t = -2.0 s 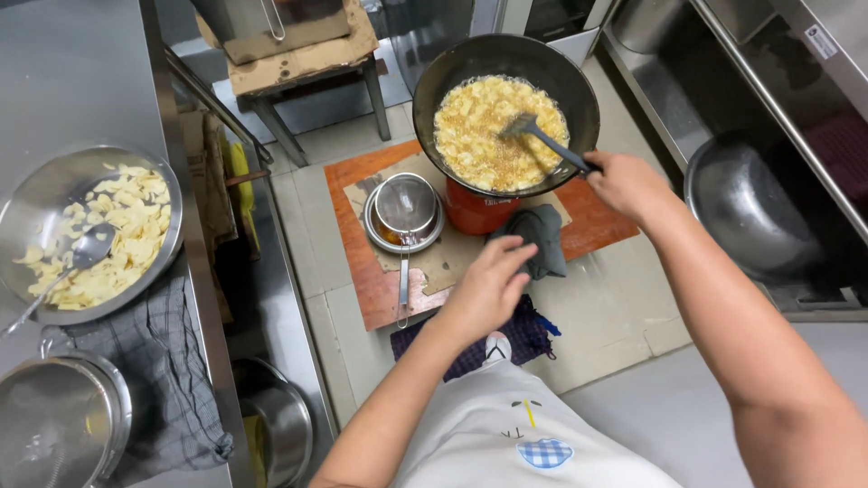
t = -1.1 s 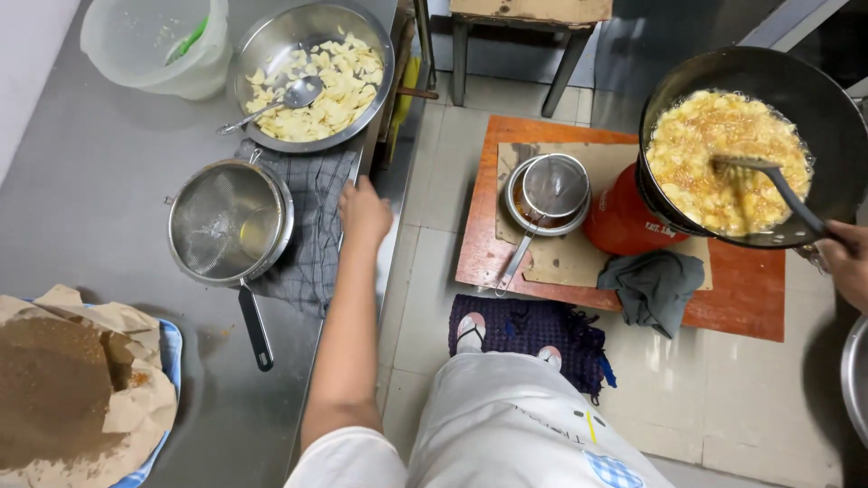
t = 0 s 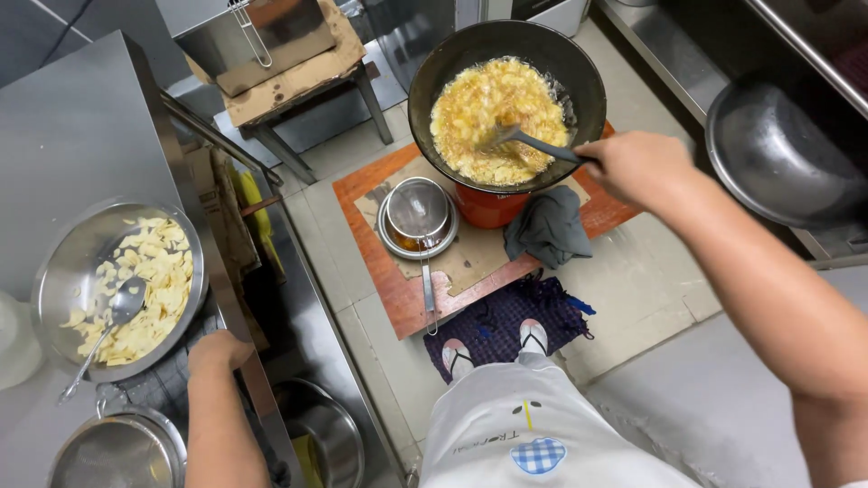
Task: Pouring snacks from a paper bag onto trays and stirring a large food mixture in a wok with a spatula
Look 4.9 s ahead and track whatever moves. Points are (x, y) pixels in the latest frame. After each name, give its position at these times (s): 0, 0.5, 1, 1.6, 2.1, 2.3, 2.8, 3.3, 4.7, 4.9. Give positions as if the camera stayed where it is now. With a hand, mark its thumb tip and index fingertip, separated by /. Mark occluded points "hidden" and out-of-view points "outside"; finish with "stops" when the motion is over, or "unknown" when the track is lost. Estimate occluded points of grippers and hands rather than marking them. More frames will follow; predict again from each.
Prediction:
black slotted spatula: (532, 141) (553, 142) (550, 94) (555, 134) (561, 127) (539, 131) (551, 132) (555, 114) (595, 148) (568, 130)
right hand: (589, 164)/(580, 155) (614, 158)/(601, 154) (601, 116)/(596, 106) (617, 150)/(610, 143) (612, 149)/(604, 142) (591, 157)/(584, 145) (601, 151)/(595, 139) (602, 138)/(598, 136) (659, 161)/(651, 149) (621, 153)/(613, 143)

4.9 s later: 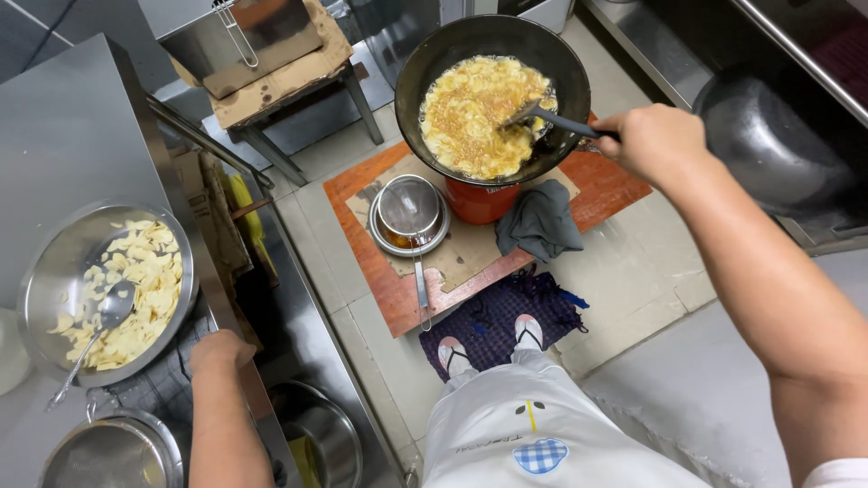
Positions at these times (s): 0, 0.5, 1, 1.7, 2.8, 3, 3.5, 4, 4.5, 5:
black slotted spatula: (553, 119) (515, 85) (543, 137) (572, 141) (539, 119) (529, 126) (554, 132) (570, 153) (528, 88) (522, 114)
left hand: (247, 353)/(229, 349) (253, 352)/(233, 351) (252, 354)/(232, 352) (254, 355)/(233, 351) (259, 349)/(243, 340) (257, 346)/(247, 340) (249, 356)/(234, 350) stops
right hand: (607, 140)/(598, 131) (562, 113)/(550, 107) (611, 155)/(599, 148) (639, 162)/(626, 154) (593, 146)/(585, 133) (589, 150)/(582, 136) (618, 163)/(608, 154) (632, 177)/(626, 167) (581, 122)/(575, 113) (574, 137)/(566, 128)

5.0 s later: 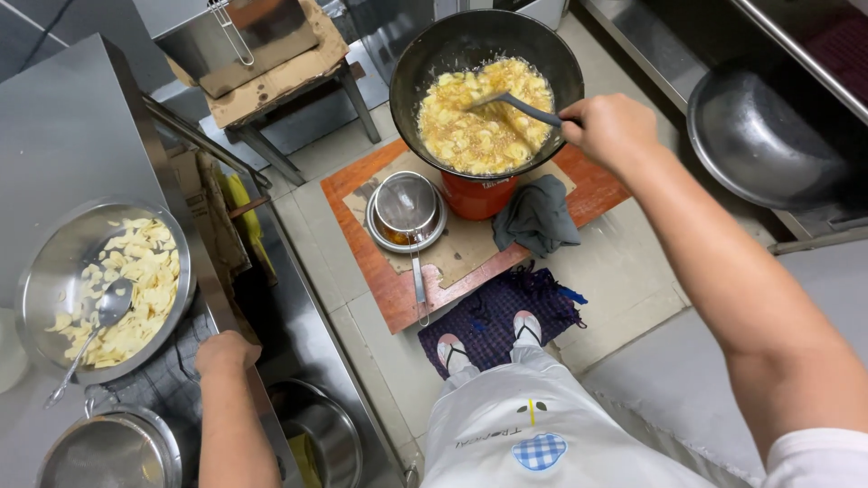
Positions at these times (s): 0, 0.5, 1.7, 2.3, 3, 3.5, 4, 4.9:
black slotted spatula: (519, 106) (578, 139) (566, 118) (524, 148) (502, 153) (524, 141) (523, 132) (532, 118)
right hand: (571, 127)/(564, 119) (646, 150)/(640, 140) (617, 134)/(604, 139) (587, 163)/(575, 162) (572, 171)/(559, 168) (586, 167)/(574, 162) (575, 173)/(564, 167) (584, 157)/(573, 152)

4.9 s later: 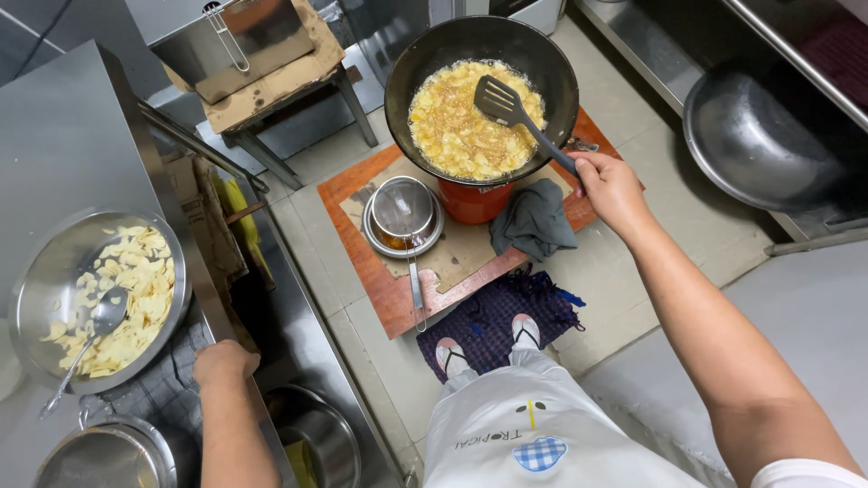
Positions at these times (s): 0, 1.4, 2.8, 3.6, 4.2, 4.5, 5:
black slotted spatula: (526, 122) (535, 115) (485, 164) (444, 164) (463, 86) (453, 117) (423, 154)
left hand: (254, 362)/(220, 352) (256, 357)/(214, 346) (484, 196)/(465, 178) (397, 222)/(413, 200) (428, 143)/(440, 118) (403, 180)/(427, 153) (378, 206)/(389, 194)
right hand: (579, 161)/(568, 156) (585, 156)/(570, 155) (564, 265)/(560, 228) (597, 356)/(604, 353) (586, 380)/(591, 376) (586, 381)/(590, 377) (577, 372)/(584, 367)

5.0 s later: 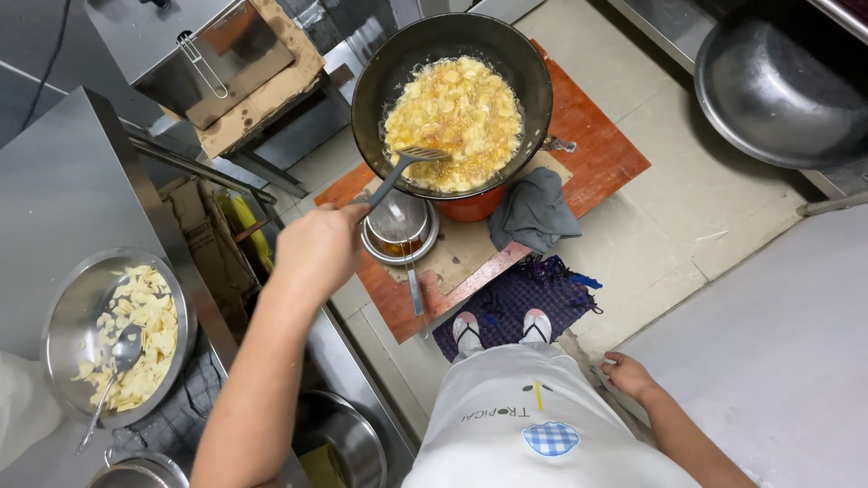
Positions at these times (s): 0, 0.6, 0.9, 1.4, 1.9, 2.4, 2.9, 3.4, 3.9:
black slotted spatula: (397, 171) (435, 158) (436, 111) (429, 134) (393, 176) (380, 145) (381, 120) (368, 110) (385, 113)
left hand: (357, 231)/(368, 216) (397, 214)/(407, 195) (410, 172)/(417, 154) (388, 205)/(409, 173) (339, 239)/(366, 215) (327, 207)/(353, 179) (320, 185)/(345, 159) (355, 152)/(355, 144) (366, 161)/(371, 149)

